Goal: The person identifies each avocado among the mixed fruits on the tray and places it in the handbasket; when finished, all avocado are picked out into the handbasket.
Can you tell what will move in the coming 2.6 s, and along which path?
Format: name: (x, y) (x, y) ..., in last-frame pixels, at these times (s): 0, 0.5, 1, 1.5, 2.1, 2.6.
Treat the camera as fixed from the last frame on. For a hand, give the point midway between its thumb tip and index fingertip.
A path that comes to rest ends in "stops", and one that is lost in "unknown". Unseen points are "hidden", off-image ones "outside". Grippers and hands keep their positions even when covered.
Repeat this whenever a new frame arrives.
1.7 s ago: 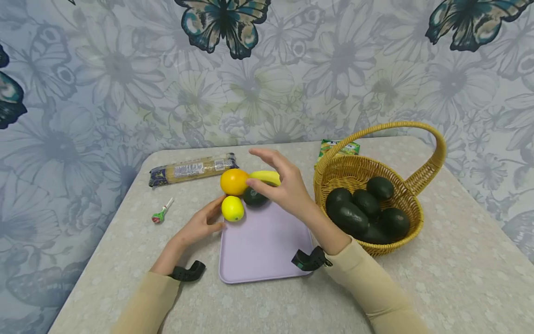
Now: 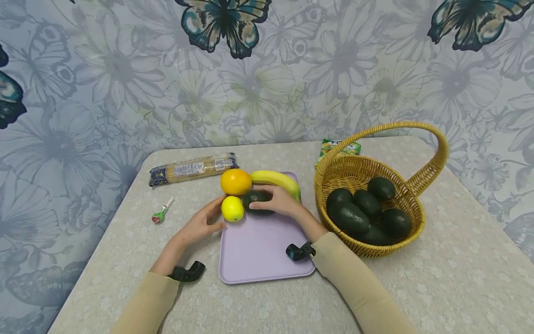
dark green avocado: (259, 201) (254, 199) (258, 187) (328, 173) (377, 181) (375, 184)
right hand: (244, 196) (240, 196) (243, 181) (314, 170) (362, 179) (360, 181)

